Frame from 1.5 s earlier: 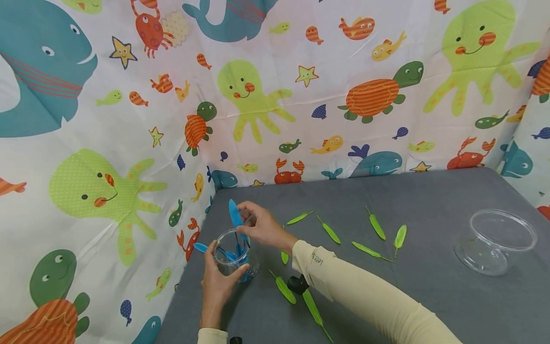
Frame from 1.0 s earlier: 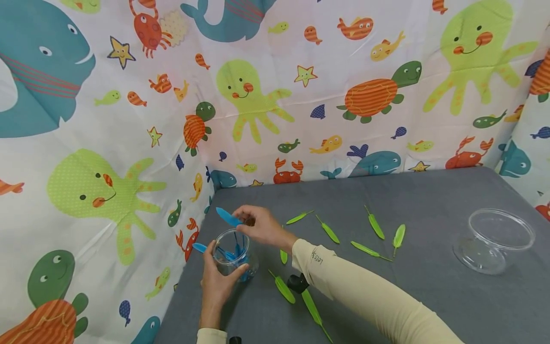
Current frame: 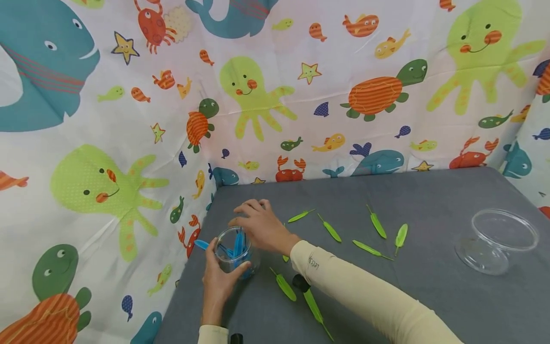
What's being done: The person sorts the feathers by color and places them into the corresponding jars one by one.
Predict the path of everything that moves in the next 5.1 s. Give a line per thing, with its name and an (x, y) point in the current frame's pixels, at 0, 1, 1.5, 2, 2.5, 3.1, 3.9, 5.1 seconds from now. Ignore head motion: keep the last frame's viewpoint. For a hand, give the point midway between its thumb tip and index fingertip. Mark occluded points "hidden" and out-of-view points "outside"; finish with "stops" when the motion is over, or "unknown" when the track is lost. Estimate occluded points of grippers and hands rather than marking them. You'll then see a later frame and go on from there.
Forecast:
blue feather: (203, 245) (203, 245) (203, 245) (203, 242) (225, 232) (242, 225) (267, 216) (277, 219)
left hand: (235, 247) (226, 258) (217, 263) (209, 268) (208, 268) (213, 264) (228, 250) (242, 243)
right hand: (240, 226) (238, 226) (226, 240) (219, 254) (232, 248) (253, 236) (266, 218) (269, 207)

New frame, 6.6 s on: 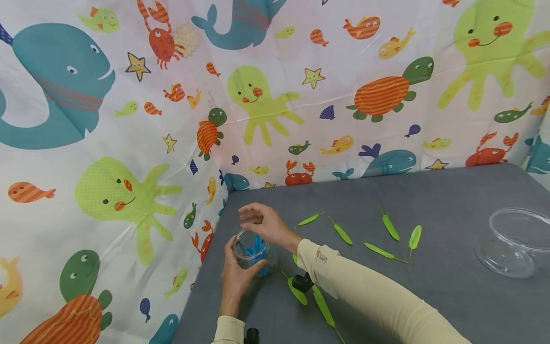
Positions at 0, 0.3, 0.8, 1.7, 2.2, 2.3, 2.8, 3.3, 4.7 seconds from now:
wide clear plastic jar: (515, 243) (515, 243) (515, 243) (515, 243) (515, 243) (515, 243) (518, 243) (518, 243) (475, 264)
left hand: (252, 245) (252, 246) (252, 246) (252, 246) (252, 244) (251, 244) (249, 243) (248, 243) (289, 258)
right hand: (243, 219) (248, 214) (288, 210) (378, 215) (428, 223) (445, 226) (529, 231) (533, 230) (485, 253)

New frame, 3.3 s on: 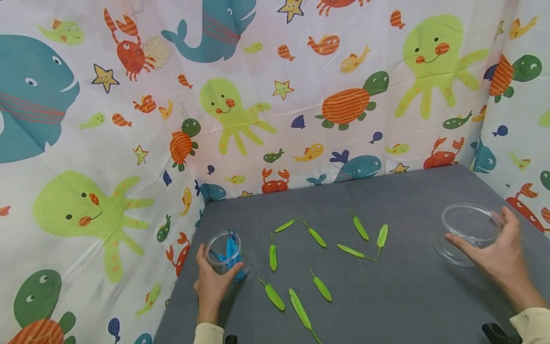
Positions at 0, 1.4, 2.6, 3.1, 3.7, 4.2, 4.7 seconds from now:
wide clear plastic jar: (467, 234) (435, 256) stops
green feather: (273, 256) (273, 256) (274, 255) (274, 252) (274, 248) (273, 241) (293, 220)
left hand: (225, 251) (265, 262) (278, 247) (280, 249) (273, 253) (274, 250) (298, 221)
right hand: (475, 221) (439, 244) stops

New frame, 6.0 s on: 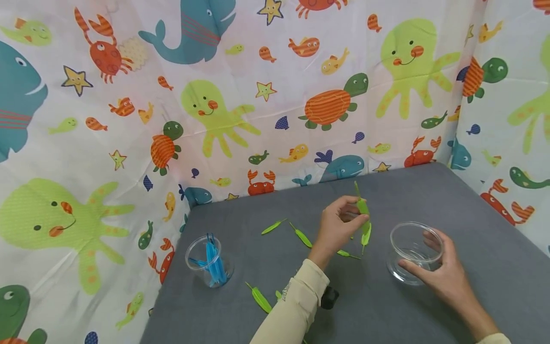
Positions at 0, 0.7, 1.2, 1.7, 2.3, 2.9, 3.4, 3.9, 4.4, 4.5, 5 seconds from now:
green feather: (363, 208) (416, 224) (406, 253) stops
green feather: (302, 237) (302, 237) (302, 237) (302, 237) (305, 240) (307, 242) (304, 240) (310, 236) (314, 226) (316, 223) (325, 227)
left hand: (368, 209) (417, 222) (410, 218) (365, 209) (320, 210) (303, 232) (308, 233) (309, 241) (316, 226) (318, 221) (331, 212)

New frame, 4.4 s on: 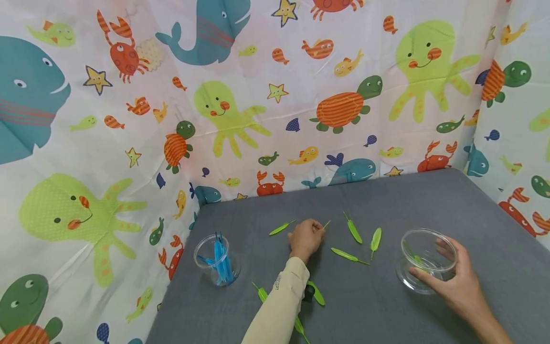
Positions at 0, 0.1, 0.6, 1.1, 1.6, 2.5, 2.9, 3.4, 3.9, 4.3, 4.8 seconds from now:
green feather: (323, 228) (325, 226) (334, 230) (350, 215) (373, 213) (407, 229) (416, 240) (412, 255) stops
left hand: (324, 228) (327, 224) (341, 215) (356, 204) (375, 202) (411, 217) (420, 226) (411, 221) (390, 218) (373, 217) (333, 211)

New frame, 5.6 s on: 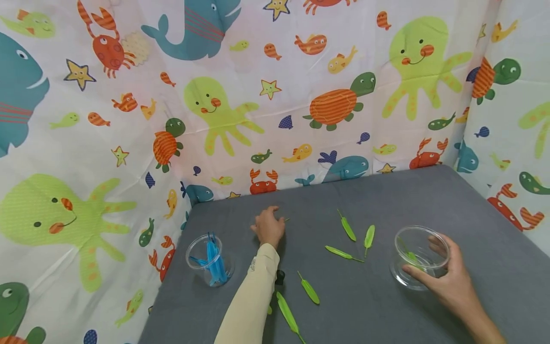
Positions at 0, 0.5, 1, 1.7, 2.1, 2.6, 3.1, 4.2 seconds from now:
wide clear plastic jar: (419, 258) (419, 257) (419, 257) (420, 257) (419, 257) (419, 256) (416, 255) (409, 252)
green feather: (277, 225) (279, 224) (279, 224) (285, 221) (294, 205) (317, 194) (348, 198) (410, 218)
left hand: (283, 211) (282, 218) (282, 227) (284, 222) (296, 204) (322, 195) (353, 201) (414, 221)

